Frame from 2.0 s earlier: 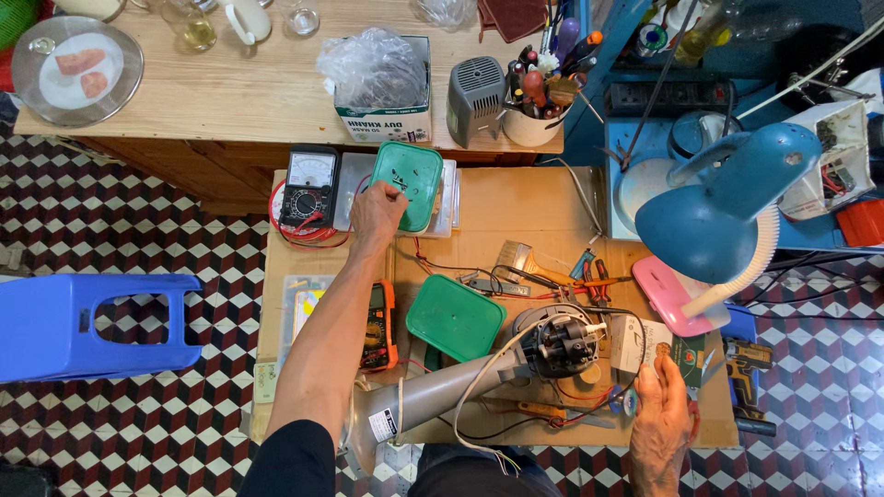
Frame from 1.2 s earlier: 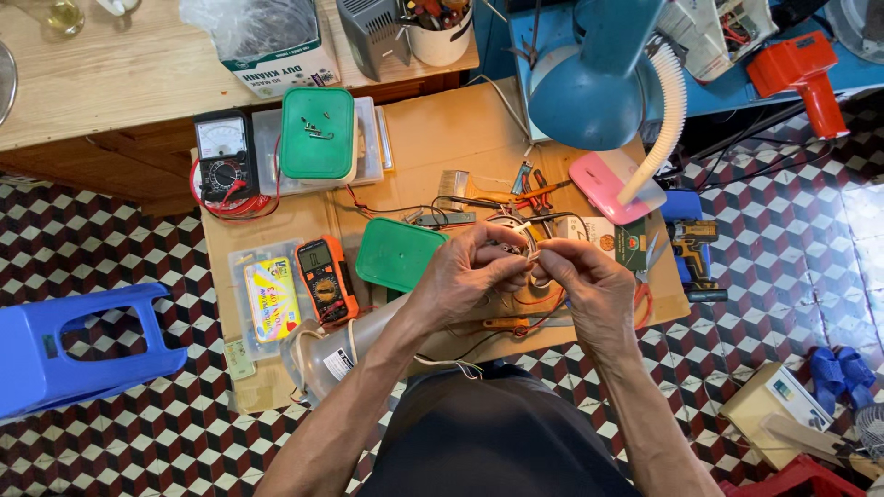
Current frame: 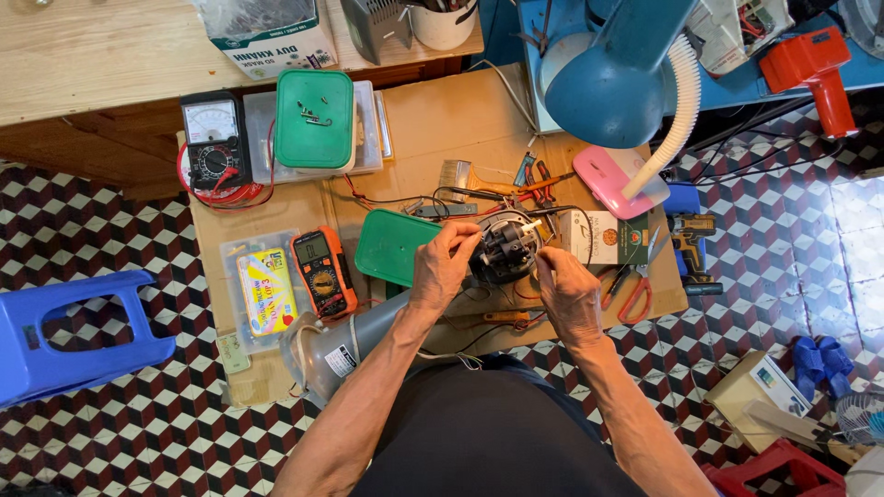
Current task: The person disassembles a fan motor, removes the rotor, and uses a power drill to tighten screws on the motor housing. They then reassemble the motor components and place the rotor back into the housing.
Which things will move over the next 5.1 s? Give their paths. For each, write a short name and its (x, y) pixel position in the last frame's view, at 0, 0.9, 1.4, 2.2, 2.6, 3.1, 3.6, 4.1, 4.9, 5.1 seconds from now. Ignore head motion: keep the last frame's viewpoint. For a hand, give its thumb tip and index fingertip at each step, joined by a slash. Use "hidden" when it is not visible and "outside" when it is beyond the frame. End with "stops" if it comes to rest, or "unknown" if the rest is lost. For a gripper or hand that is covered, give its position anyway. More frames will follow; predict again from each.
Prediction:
grey fan stand with motor: (398, 315) (398, 315) (398, 315) (398, 315) (398, 315) (398, 315) (420, 301) stops
yellow and black cordless drill: (692, 244) (692, 244) (692, 244) (692, 244) (705, 242) (865, 288) (786, 315) (718, 325) (672, 303) (670, 301)
left hand: (477, 239)/(474, 232) (478, 241)/(482, 228) (482, 240)/(477, 235) (678, 314)/(680, 281) (676, 335)/(665, 301) (672, 335)/(665, 307) (515, 300)/(470, 274) (530, 277)/(490, 218) (536, 251)/(493, 212) (537, 251)/(493, 214)
right hand: (537, 260)/(541, 252) (552, 269)/(550, 257) (607, 310)/(599, 303) (694, 266)/(704, 259) (687, 262)/(701, 256) (823, 287)/(809, 269) (736, 311)/(711, 288) (686, 327)/(684, 304) (643, 315)/(650, 300) (640, 313)/(647, 300)

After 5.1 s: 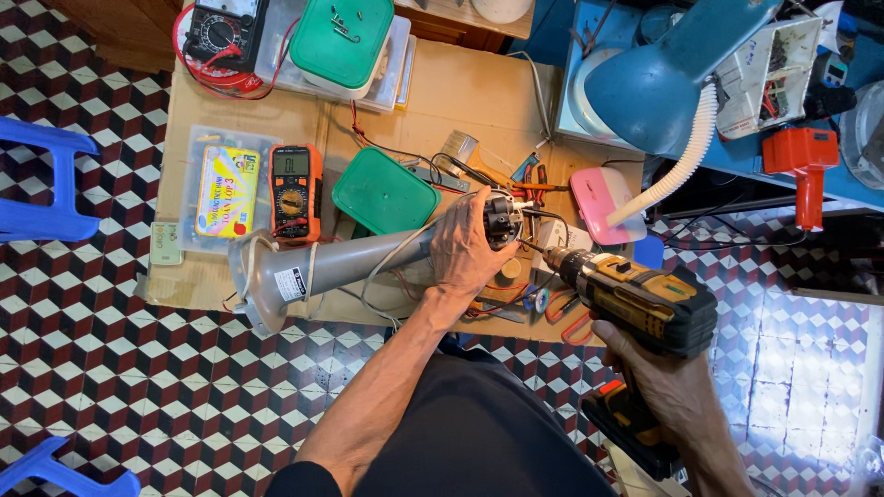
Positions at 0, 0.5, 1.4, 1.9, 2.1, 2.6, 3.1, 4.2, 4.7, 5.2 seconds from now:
grey fan stand with motor: (384, 251) (384, 253) (382, 254) (381, 255) (379, 254) (374, 257) (367, 262) (365, 261) (368, 262) (371, 267)
yellow and black cordless drill: (638, 324) (635, 321) (616, 253) (618, 246) (618, 244) (602, 240) (575, 241) (577, 243) (610, 235) (526, 203)
left hand: (515, 241)/(487, 187) (514, 242)/(487, 188) (507, 253)/(480, 198) (505, 251)/(482, 195) (504, 251)/(481, 196) (493, 258)/(478, 201) (491, 254)/(470, 194) (489, 254)/(470, 194) (480, 256)/(460, 199) (485, 253)/(459, 201)
right hand: (599, 329)/(606, 321) (596, 332)/(604, 325) (561, 289)/(568, 256) (563, 285)/(568, 243) (562, 286)/(562, 240) (551, 273)/(554, 239) (520, 268)/(531, 226) (530, 286)/(550, 251) (555, 267)/(568, 210) (484, 240)/(509, 216)

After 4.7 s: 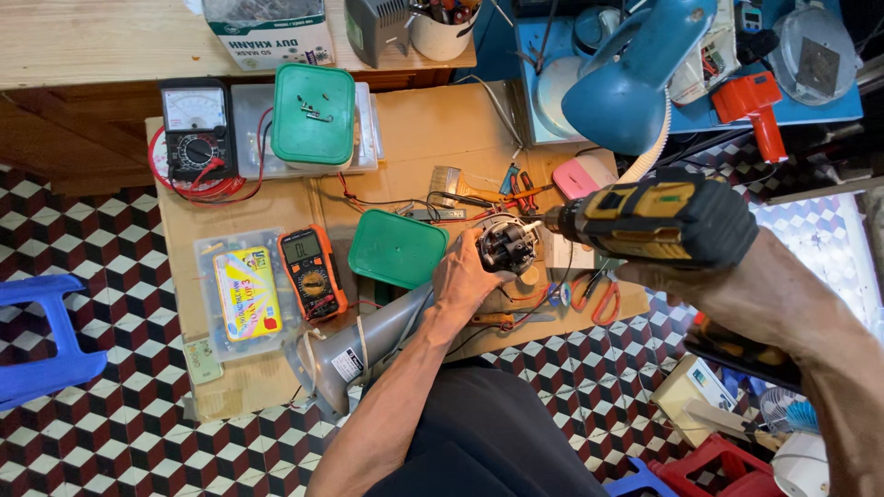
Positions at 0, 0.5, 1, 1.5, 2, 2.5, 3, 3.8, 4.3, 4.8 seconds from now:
yellow and black cordless drill: (670, 242) (578, 228) (573, 229) (574, 227) (552, 232) (550, 227) (547, 227) (539, 234) (682, 280) (645, 297)
left hand: (515, 277)/(480, 231) (520, 273)/(482, 233) (520, 267)/(483, 235) (520, 267)/(484, 236) (509, 275)/(487, 238) (510, 274)/(488, 236) (508, 272)/(486, 235) (506, 275)/(484, 238) (495, 273)/(478, 223) (518, 276)/(500, 216)
right hand: (620, 277)/(610, 224) (541, 269)/(550, 240) (538, 268)/(545, 239) (539, 264)/(545, 241) (529, 273)/(541, 240) (530, 267)/(538, 234) (533, 265)/(540, 234) (540, 274)/(530, 234) (635, 301)/(645, 249) (603, 317)/(615, 300)

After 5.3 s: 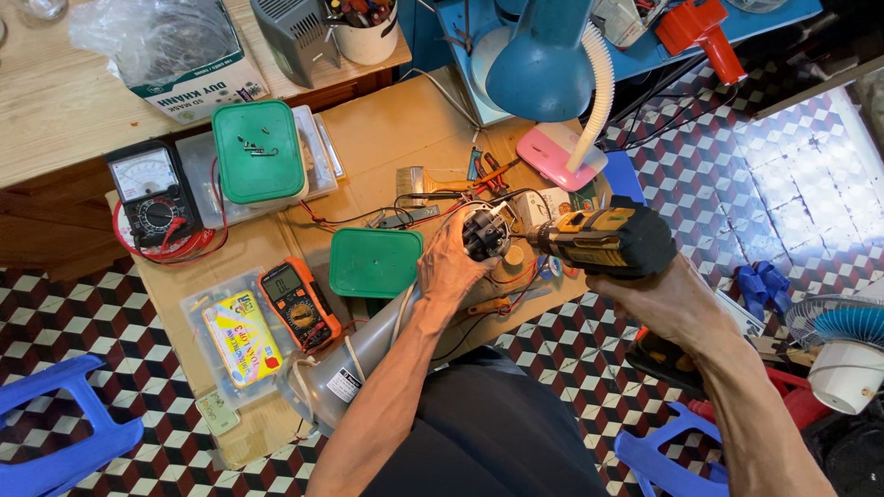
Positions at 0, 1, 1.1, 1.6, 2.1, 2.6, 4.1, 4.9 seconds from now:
grey fan stand with motor: (395, 322) (395, 321) (394, 320) (397, 323) (393, 320) (402, 309) (388, 331) (349, 386)
yellow and black cordless drill: (619, 254) (606, 256) (597, 253) (599, 250) (646, 243) (678, 305) (625, 205) (625, 205)
left hand: (499, 259)/(467, 207) (501, 256)/(467, 206) (501, 256)/(468, 207) (504, 257)/(471, 209) (499, 265)/(461, 212) (498, 262)/(455, 211) (467, 287)/(424, 235) (330, 346)/(319, 302)
right hand: (585, 285)/(594, 262) (583, 287)/(597, 277) (580, 285)/(599, 279) (592, 270)/(552, 216) (622, 283)/(631, 231) (675, 291)/(665, 289) (591, 272)/(578, 276) (463, 294)/(451, 283)

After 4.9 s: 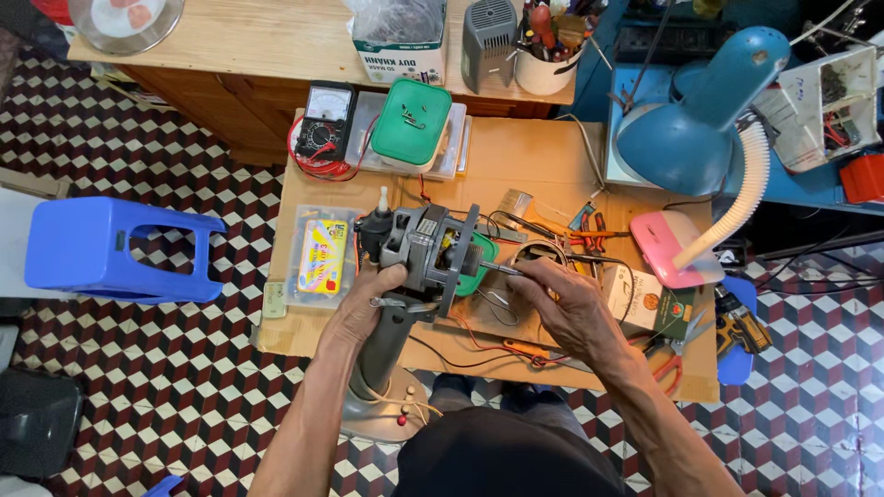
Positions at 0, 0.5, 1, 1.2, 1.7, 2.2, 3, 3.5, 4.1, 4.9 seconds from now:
grey fan stand with motor: (398, 315) (390, 356) (376, 337) (361, 343) (351, 300) (351, 271) (324, 246) (298, 249) (296, 242) (388, 254)
left hand: (401, 274)/(409, 243) (393, 330)/(393, 289) (360, 301)/(355, 268) (335, 312)/(334, 279) (338, 276)/(336, 262) (334, 249)/(331, 234) (297, 222)/(298, 210) (246, 217)/(269, 210) (234, 204)/(258, 190) (347, 203)/(363, 187)
right hand: (521, 284)/(516, 272) (519, 305)/(511, 342) (622, 316)/(617, 319) (579, 286)/(582, 283) (527, 199)/(525, 192) (537, 68)/(527, 72) (565, 51)/(549, 62) (558, 135)/(557, 132) (474, 328)/(481, 322) (506, 368)/(499, 367)

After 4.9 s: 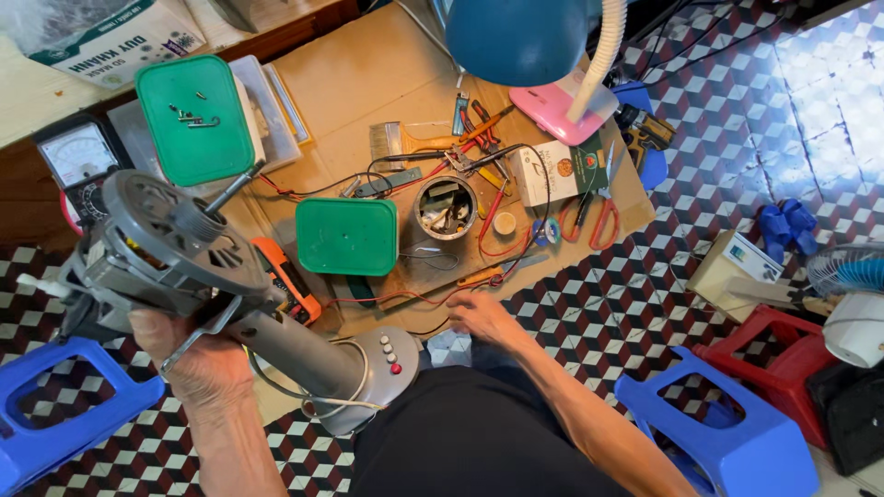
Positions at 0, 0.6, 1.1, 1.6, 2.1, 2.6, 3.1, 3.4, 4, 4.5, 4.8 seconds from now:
grey fan stand with motor: (249, 320) (306, 325) (297, 319) (290, 314) (277, 336) (268, 374) (270, 370) (270, 354) (285, 369) (284, 378) (289, 376)
red and black handled pliers: (478, 130) (478, 130) (450, 142) (458, 141) (465, 263) (384, 239) (459, 154) (447, 195) (404, 286) stops
left hand: (137, 317)/(161, 259) (250, 316)/(229, 278) (268, 301)/(249, 271) (259, 290)/(236, 257) (241, 324)/(201, 268) (272, 363)/(231, 309) (292, 354)/(239, 313) (265, 336)/(222, 300) (265, 349)/(235, 284) (263, 358)/(241, 283) (270, 355)/(251, 273)
right hand: (456, 311)/(450, 310) (492, 150)/(498, 150) (472, 144)/(473, 135) (480, 135)/(484, 120) (428, 262)/(419, 257) (413, 267)/(397, 166) (450, 213)/(457, 134) (448, 211)/(454, 185) (363, 247)/(358, 225) (384, 212)/(407, 229) (385, 218)/(397, 227)

